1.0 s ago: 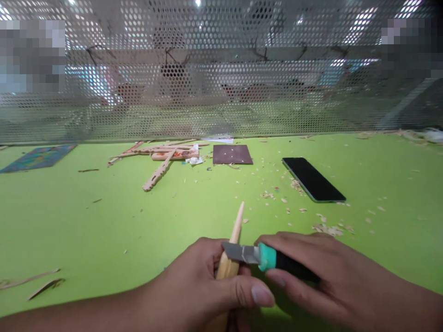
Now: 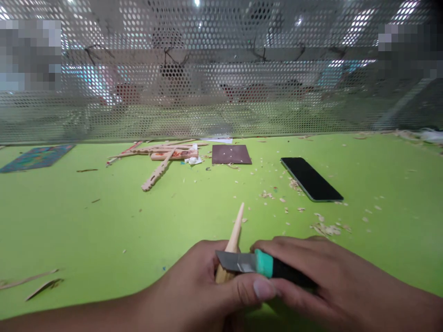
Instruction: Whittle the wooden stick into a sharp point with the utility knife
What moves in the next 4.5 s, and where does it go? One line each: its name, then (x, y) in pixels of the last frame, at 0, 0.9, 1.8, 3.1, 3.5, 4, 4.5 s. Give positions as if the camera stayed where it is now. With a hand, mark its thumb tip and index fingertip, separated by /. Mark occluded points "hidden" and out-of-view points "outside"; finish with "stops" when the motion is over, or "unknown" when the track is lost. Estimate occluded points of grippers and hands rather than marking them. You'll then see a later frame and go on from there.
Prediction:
teal and black utility knife: (268, 266) (274, 246) (266, 261) (268, 265) (287, 231) (283, 232) (282, 230)
left hand: (297, 303)/(270, 301) (285, 286)/(278, 287) (277, 266)/(262, 295) (277, 276)/(258, 296) (269, 265)/(249, 290) (208, 211)/(239, 294) (223, 218)/(233, 290)
right hand: (256, 279)/(262, 282) (263, 258)/(259, 257) (258, 276)/(250, 258) (261, 279)/(254, 261) (277, 242)/(270, 237) (282, 235)/(262, 230) (275, 236)/(262, 243)

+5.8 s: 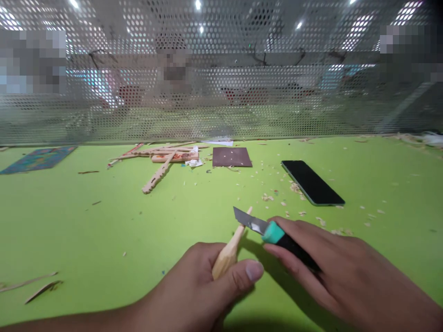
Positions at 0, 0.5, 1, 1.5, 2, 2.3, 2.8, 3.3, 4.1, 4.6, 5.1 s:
tapered wooden stick: (227, 256) (224, 264) (225, 257) (224, 255) (224, 256) (224, 255) (223, 254) (225, 263) (229, 264) stops
teal and black utility knife: (278, 236) (266, 264) (276, 235) (268, 251) (285, 225) (273, 248) (289, 220) (285, 224) stops
left hand: (271, 271)/(244, 294) (272, 280)/(232, 301) (261, 256)/(234, 299) (262, 252)/(235, 298) (252, 244)/(230, 304) (253, 240)/(236, 292) (243, 238)/(228, 299) (228, 229)/(231, 300) (228, 235)/(233, 289) (248, 234)/(234, 290) (247, 230)/(242, 285)
right hand: (276, 249)/(265, 236) (264, 277)/(253, 257) (274, 248)/(264, 232) (265, 262)/(258, 239) (278, 237)/(271, 225) (270, 261)/(257, 240) (284, 231)/(276, 218) (278, 232)/(273, 231) (277, 232)/(270, 225) (275, 232)/(272, 227) (276, 230)/(271, 229)

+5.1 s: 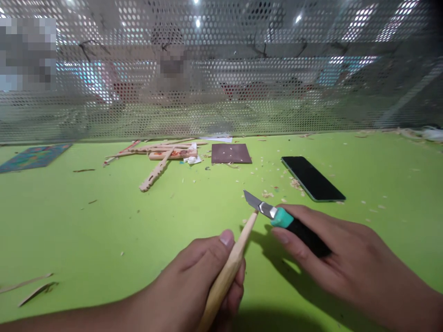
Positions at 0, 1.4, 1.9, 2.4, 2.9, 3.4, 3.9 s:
tapered wooden stick: (231, 266) (225, 259) (222, 264) (225, 255) (223, 261) (222, 260) (225, 257)
teal and black utility knife: (287, 222) (272, 254) (268, 267) (279, 235) (269, 269) (267, 269) (282, 242)
left hand: (248, 229)/(243, 286) (281, 289)/(259, 282) (268, 272)/(243, 290) (272, 267)/(277, 267) (273, 277)/(255, 281) (262, 263)/(240, 283) (273, 275)/(269, 279)
right hand: (278, 228)/(272, 227) (263, 264)/(254, 258) (255, 274)/(251, 272) (270, 244)/(263, 250) (257, 277)/(259, 294) (259, 277)/(251, 278) (274, 258)/(257, 232)

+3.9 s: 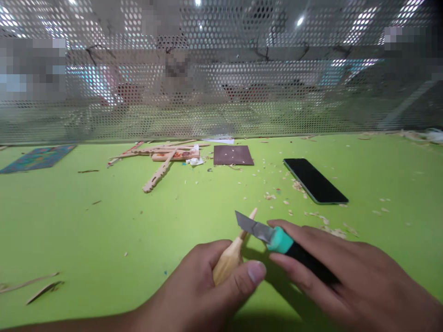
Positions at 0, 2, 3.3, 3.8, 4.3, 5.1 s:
teal and black utility knife: (286, 244) (305, 231) (282, 245) (273, 268) (290, 237) (283, 238)
left hand: (277, 277)/(273, 281) (280, 272)/(255, 292) (277, 274)/(265, 276) (263, 262)/(252, 285) (269, 263)/(250, 288) (274, 269)/(256, 286)
right hand: (277, 260)/(261, 234) (286, 239)/(279, 238) (284, 258)/(266, 239) (266, 278)/(256, 262) (287, 254)/(276, 229) (278, 250)/(264, 233)

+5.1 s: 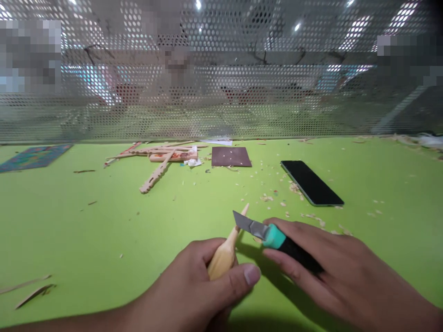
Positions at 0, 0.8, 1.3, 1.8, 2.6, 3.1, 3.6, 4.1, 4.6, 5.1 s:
tapered wooden stick: (224, 255) (223, 264) (226, 263) (227, 259) (225, 258) (224, 256) (226, 266) (223, 261) (226, 263) (228, 259)
teal and black utility knife: (279, 240) (268, 267) (273, 273) (270, 252) (281, 241) (272, 248) (268, 272) (274, 248) (270, 271) (278, 245)
left hand: (270, 270)/(252, 288) (271, 280)/(261, 291) (279, 288)/(263, 277) (270, 266)/(250, 287) (270, 272)/(254, 278) (277, 280)/(279, 273) (291, 301)/(281, 322) (273, 272)/(286, 283) (274, 283)/(260, 279) (271, 272)/(258, 275)
right hand: (274, 252)/(261, 235) (264, 279)/(254, 260) (259, 281)/(258, 279) (269, 267)/(257, 242) (277, 255)/(265, 232) (265, 257)/(259, 255) (260, 287)/(254, 281) (272, 262)/(260, 237) (260, 278)/(257, 279) (274, 263)/(262, 240)

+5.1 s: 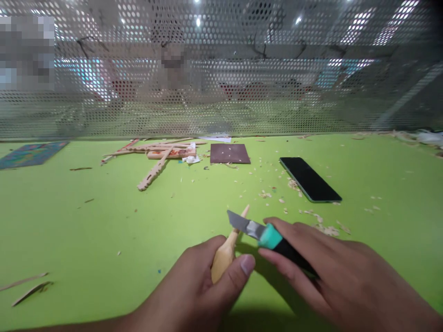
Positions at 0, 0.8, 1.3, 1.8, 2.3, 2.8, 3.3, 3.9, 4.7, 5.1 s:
tapered wooden stick: (224, 255) (223, 256) (222, 255) (218, 249) (217, 259) (218, 255) (218, 259) (220, 257) (221, 256) (220, 260)
teal and black utility knife: (275, 241) (268, 246) (281, 221) (296, 222) (264, 255) (263, 247) (262, 263) (269, 236) (274, 233) (262, 267)
left hand: (267, 269)/(254, 271) (259, 261)/(248, 275) (265, 262)/(236, 275) (241, 233)/(248, 267) (272, 271)/(246, 291) (256, 252)/(231, 288) (275, 275)/(238, 292) (261, 262)/(238, 291) (255, 251)/(234, 284) (277, 282)/(271, 305)
right hand: (270, 259)/(259, 236) (270, 262)/(259, 237) (268, 228)/(268, 231) (284, 215)/(266, 219) (258, 263)/(249, 259) (266, 263)/(254, 236) (256, 275)/(248, 258) (266, 252)/(255, 229) (269, 247)/(259, 227) (249, 276)/(249, 279)

